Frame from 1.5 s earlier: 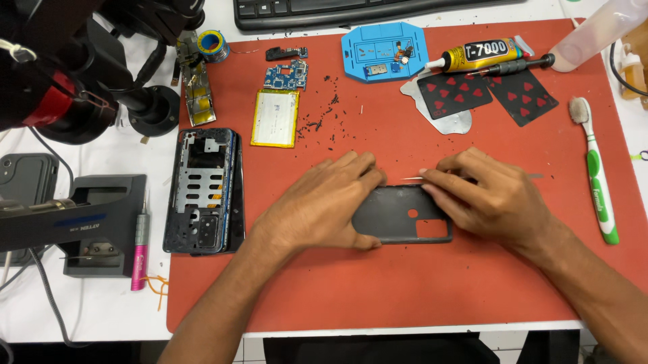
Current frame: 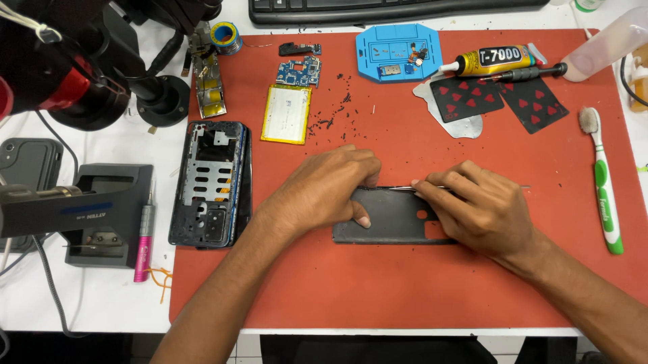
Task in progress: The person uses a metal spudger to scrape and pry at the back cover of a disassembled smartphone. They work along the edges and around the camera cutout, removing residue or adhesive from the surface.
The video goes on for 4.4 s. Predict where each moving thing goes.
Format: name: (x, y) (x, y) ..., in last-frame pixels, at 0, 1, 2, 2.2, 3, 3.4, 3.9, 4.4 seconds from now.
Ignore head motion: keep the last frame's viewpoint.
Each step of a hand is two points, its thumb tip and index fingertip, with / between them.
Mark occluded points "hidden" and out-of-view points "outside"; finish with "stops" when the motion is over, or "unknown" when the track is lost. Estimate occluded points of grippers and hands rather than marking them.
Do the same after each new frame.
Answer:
thin metal spudger: (453, 188) (453, 194) (457, 191) (458, 192) (455, 179) (449, 158) stops
right hand: (428, 181)/(422, 188) (422, 203)/(422, 190) (434, 193)/(429, 187) (441, 196)/(425, 180) (432, 180)/(429, 179) (419, 173)/(424, 169) (424, 167)/(415, 165) (420, 171)/(418, 165)

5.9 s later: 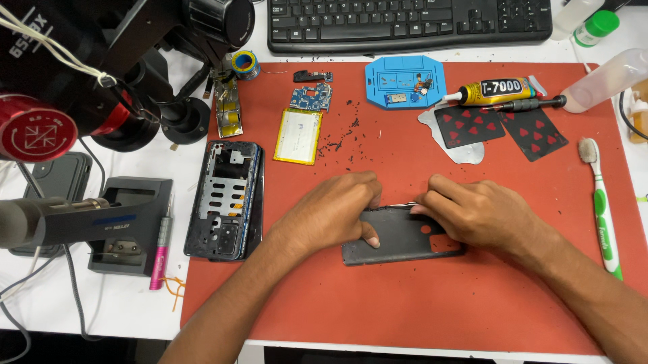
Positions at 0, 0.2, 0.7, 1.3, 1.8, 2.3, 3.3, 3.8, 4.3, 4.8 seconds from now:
black phone back cover: (402, 234) (402, 234) (402, 234) (404, 237) (404, 221) (395, 188) (406, 224) (391, 225) stops
thin metal spudger: (448, 200) (450, 203) (446, 188) (447, 189) (465, 186) (459, 190) (485, 176) (483, 191) (481, 184) (485, 197)
left hand: (373, 245)/(366, 211) (373, 245)/(367, 209) (374, 246)/(370, 208) (374, 247)/(373, 210) (391, 183)/(388, 177) (387, 167)/(391, 150) (400, 193)/(402, 159) (422, 234)/(411, 182) stops
right hand: (417, 205)/(433, 203) (416, 204)/(432, 205) (418, 202)/(414, 196) (416, 197)/(419, 197) (423, 193)/(433, 190) (427, 182)/(434, 174) (443, 188)/(442, 182) (439, 203)/(454, 198) (439, 202)/(452, 203) (442, 207)/(467, 203)

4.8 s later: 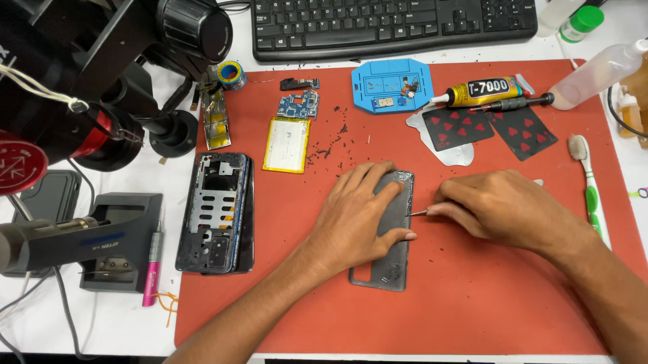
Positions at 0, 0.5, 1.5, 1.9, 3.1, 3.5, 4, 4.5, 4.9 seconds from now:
right hand: (433, 210)/(458, 204) (432, 212)/(441, 206) (431, 211)/(449, 204) (430, 210)/(444, 208) (433, 208)/(446, 198) (428, 216)/(437, 198) (432, 212)/(458, 212) (430, 208)/(443, 205) (434, 210)/(451, 207)

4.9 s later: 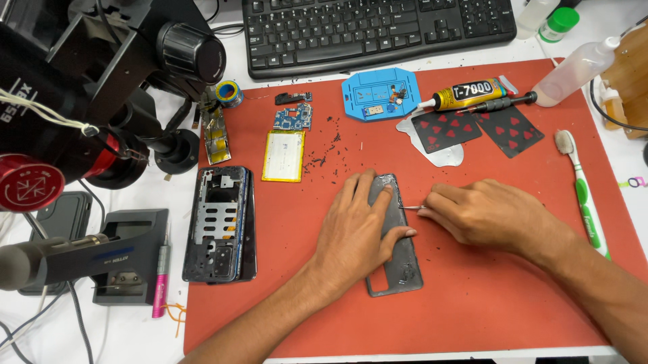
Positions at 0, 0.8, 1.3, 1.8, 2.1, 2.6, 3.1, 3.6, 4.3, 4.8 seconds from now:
thin metal spudger: (470, 205) (469, 197) (463, 182) (463, 185) (463, 184) (466, 188) (467, 190) (468, 191) (461, 196) (455, 192)
right hand: (427, 211)/(443, 207) (423, 214)/(430, 199) (421, 202)/(433, 193) (423, 196)/(429, 191) (423, 196)/(435, 194) (426, 193)/(437, 193) (425, 202)/(430, 196) (422, 202)/(434, 197) (421, 197)/(426, 198) (417, 203)/(421, 196)

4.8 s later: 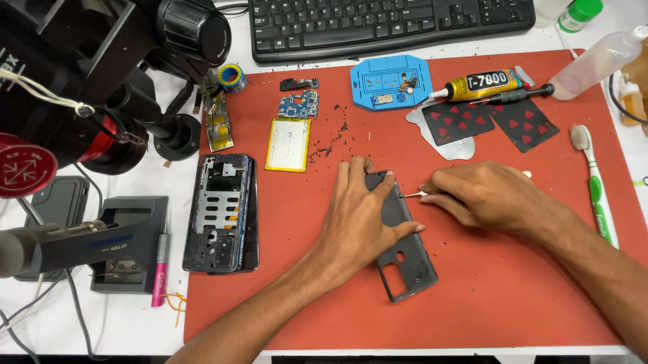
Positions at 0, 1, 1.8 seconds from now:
right hand: (427, 196)/(430, 189) (429, 194)/(434, 188) (428, 195)/(451, 188)

